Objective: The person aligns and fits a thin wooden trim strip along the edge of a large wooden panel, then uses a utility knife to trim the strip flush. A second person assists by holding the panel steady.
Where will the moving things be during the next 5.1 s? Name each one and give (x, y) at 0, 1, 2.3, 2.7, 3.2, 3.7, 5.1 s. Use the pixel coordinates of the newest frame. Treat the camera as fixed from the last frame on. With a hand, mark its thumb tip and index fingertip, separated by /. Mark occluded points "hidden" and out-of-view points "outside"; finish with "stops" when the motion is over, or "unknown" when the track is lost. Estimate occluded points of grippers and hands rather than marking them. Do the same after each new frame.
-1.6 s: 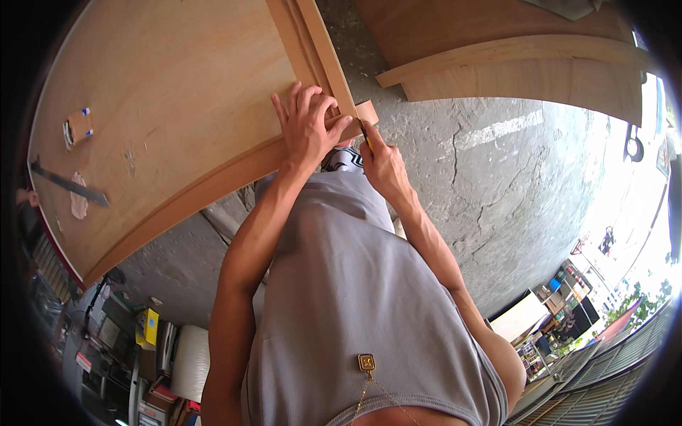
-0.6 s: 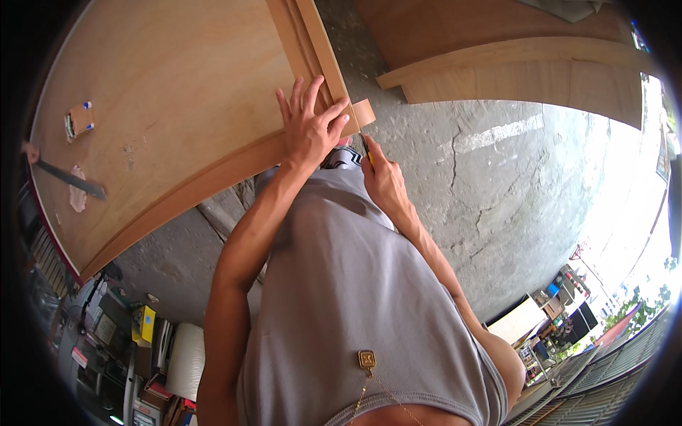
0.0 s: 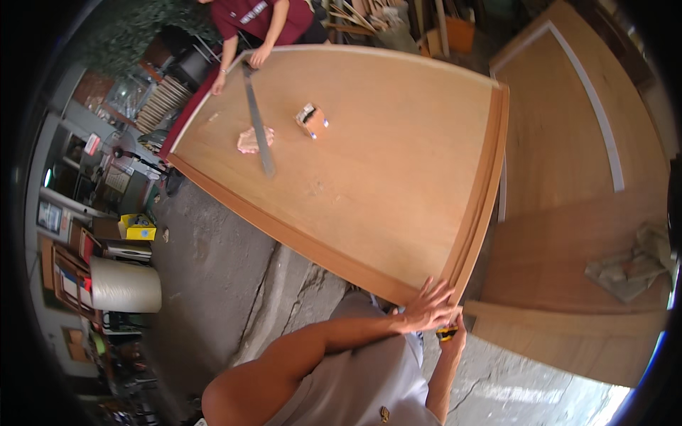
yellow utility knife: (445, 333) (422, 224) (445, 319) (444, 318) (442, 325) (448, 343) (202, 185)
roll of brown tape: (465, 322) (439, 212) (432, 214) stops
left hand: (447, 322)/(453, 307) (418, 325)/(436, 307) (439, 303)/(439, 300) (439, 302)/(437, 300) (441, 303)/(438, 303) (444, 298)/(453, 283) (174, 189)/(175, 188)
right hand: (465, 315)/(460, 317) (429, 228)/(425, 219) (440, 320)/(448, 317) (440, 318)/(446, 316) (438, 327)/(445, 324) (449, 323)/(455, 319) (200, 176)/(203, 177)

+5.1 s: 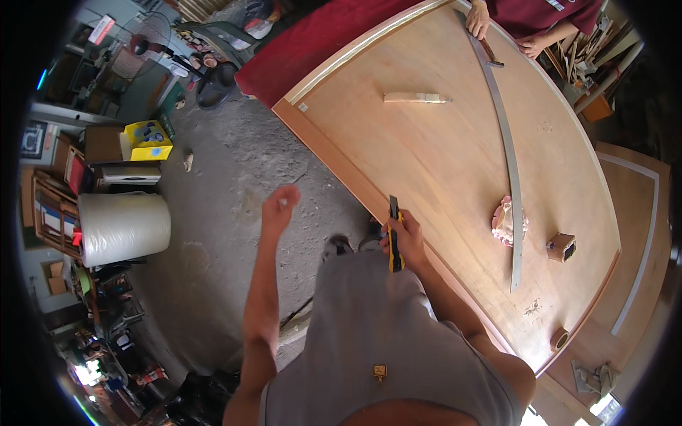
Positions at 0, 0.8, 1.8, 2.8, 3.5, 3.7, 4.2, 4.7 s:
yellow utility knife: (394, 239) (280, 117) (273, 119) (264, 155) (398, 162) (433, 184) (449, 190) (456, 202)
left hand: (298, 196)/(296, 189) (312, 136)/(314, 132) (312, 140)/(318, 143) (292, 135)/(304, 133) (293, 123)/(302, 119) (303, 137)/(315, 128) (380, 211)/(399, 192) (410, 261)/(428, 247)
right hand: (391, 219)/(389, 215) (278, 127)/(293, 124) (272, 132)/(289, 130) (266, 161)/(280, 163) (390, 178)/(408, 170) (428, 198)/(438, 187) (438, 208)/(451, 199) (444, 289)/(458, 277)

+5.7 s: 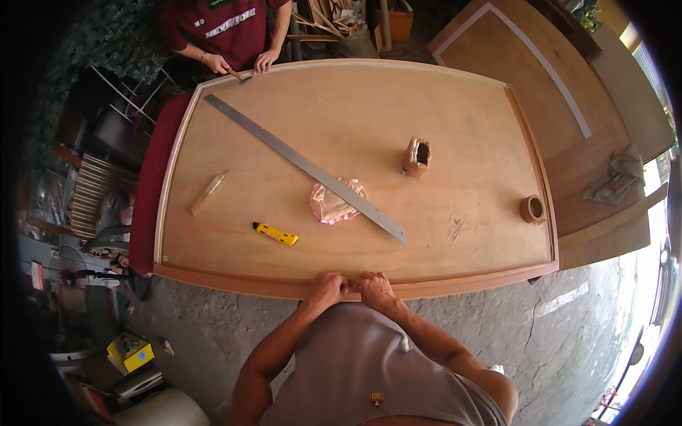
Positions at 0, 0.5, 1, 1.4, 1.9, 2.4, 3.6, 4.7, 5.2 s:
left hand: (345, 289)/(346, 284) (358, 290)/(361, 286) (358, 289)/(361, 286) (354, 299)/(359, 287) (355, 296)/(357, 286) (351, 300)/(348, 289) (327, 292)/(329, 288) (319, 292)/(320, 288) (310, 297)/(307, 289)
right hand: (357, 288)/(355, 286) (375, 289)/(377, 287) (377, 289)/(369, 286) (374, 293)/(371, 284) (375, 299)/(371, 284) (369, 305)/(376, 286) (347, 297)/(346, 285) (338, 297)/(329, 283) (338, 296)/(332, 287)

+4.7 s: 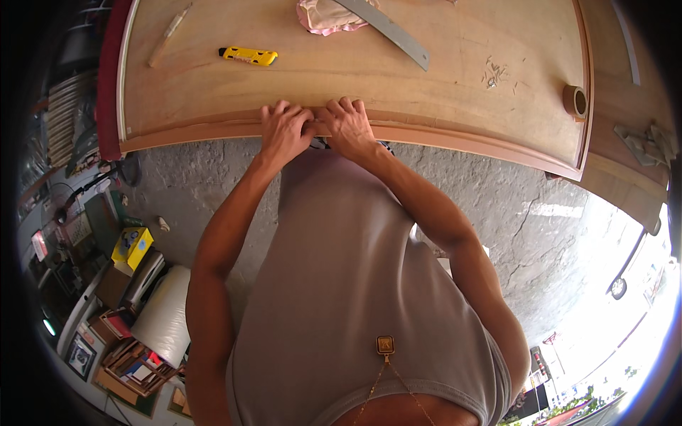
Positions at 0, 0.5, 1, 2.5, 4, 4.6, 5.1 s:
left hand: (308, 127)/(309, 120) (296, 133)/(292, 123) (281, 128)/(282, 124) (246, 130)/(249, 126) (223, 130)/(226, 126) (218, 134)/(218, 128) (207, 131)/(209, 126)
right hand: (333, 133)/(322, 114) (332, 132)/(325, 120) (304, 136)/(291, 116) (274, 131)/(269, 121) (251, 137)/(242, 120) (242, 138)/(230, 122) (235, 131)/(228, 124)

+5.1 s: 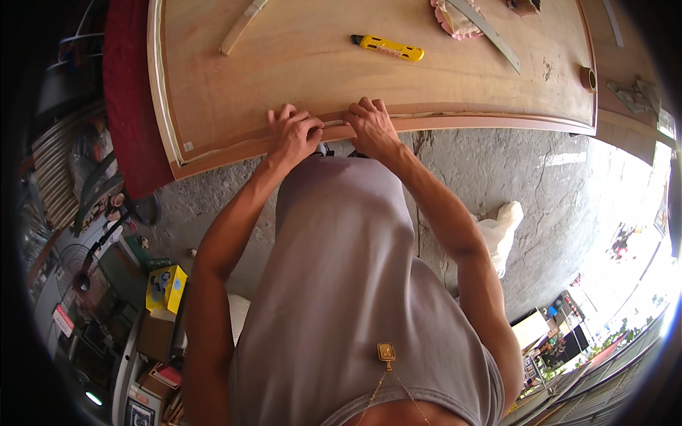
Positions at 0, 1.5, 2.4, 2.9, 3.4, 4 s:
left hand: (319, 131)/(321, 125) (294, 133)/(292, 127) (284, 134)/(281, 127) (281, 136)/(275, 130) (285, 141)/(277, 135) (283, 140)/(275, 136)
right hand: (357, 128)/(346, 121) (316, 137)/(312, 126) (323, 133)/(319, 125) (321, 133)/(319, 125) (316, 144)/(325, 118) (328, 69)/(360, 22)

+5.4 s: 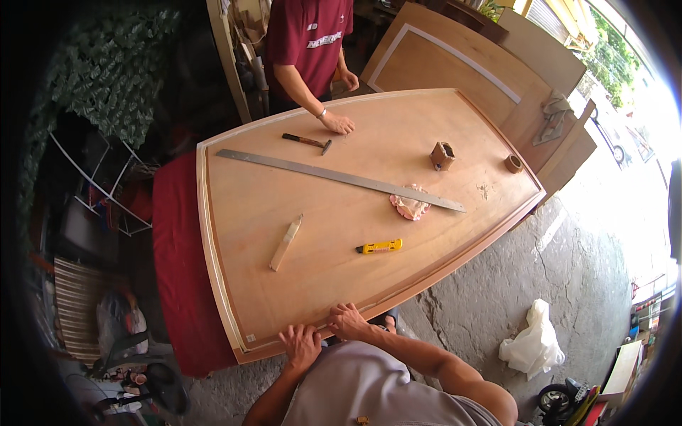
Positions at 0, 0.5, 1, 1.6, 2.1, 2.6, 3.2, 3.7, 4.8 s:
left hand: (318, 334)/(312, 333) (314, 335)/(305, 334) (303, 339)/(300, 337) (302, 339)/(299, 337) (299, 342)/(295, 338) (287, 344)/(286, 339) (279, 347)/(277, 340) (268, 349)/(266, 346) (249, 354)/(249, 349)
right hand: (330, 327)/(330, 324) (331, 327)/(332, 324) (333, 328)/(333, 325) (322, 338)/(314, 333) (313, 337)/(312, 332) (304, 340)/(297, 335) (293, 343)/(285, 338) (290, 341)/(290, 339) (272, 349)/(272, 347)

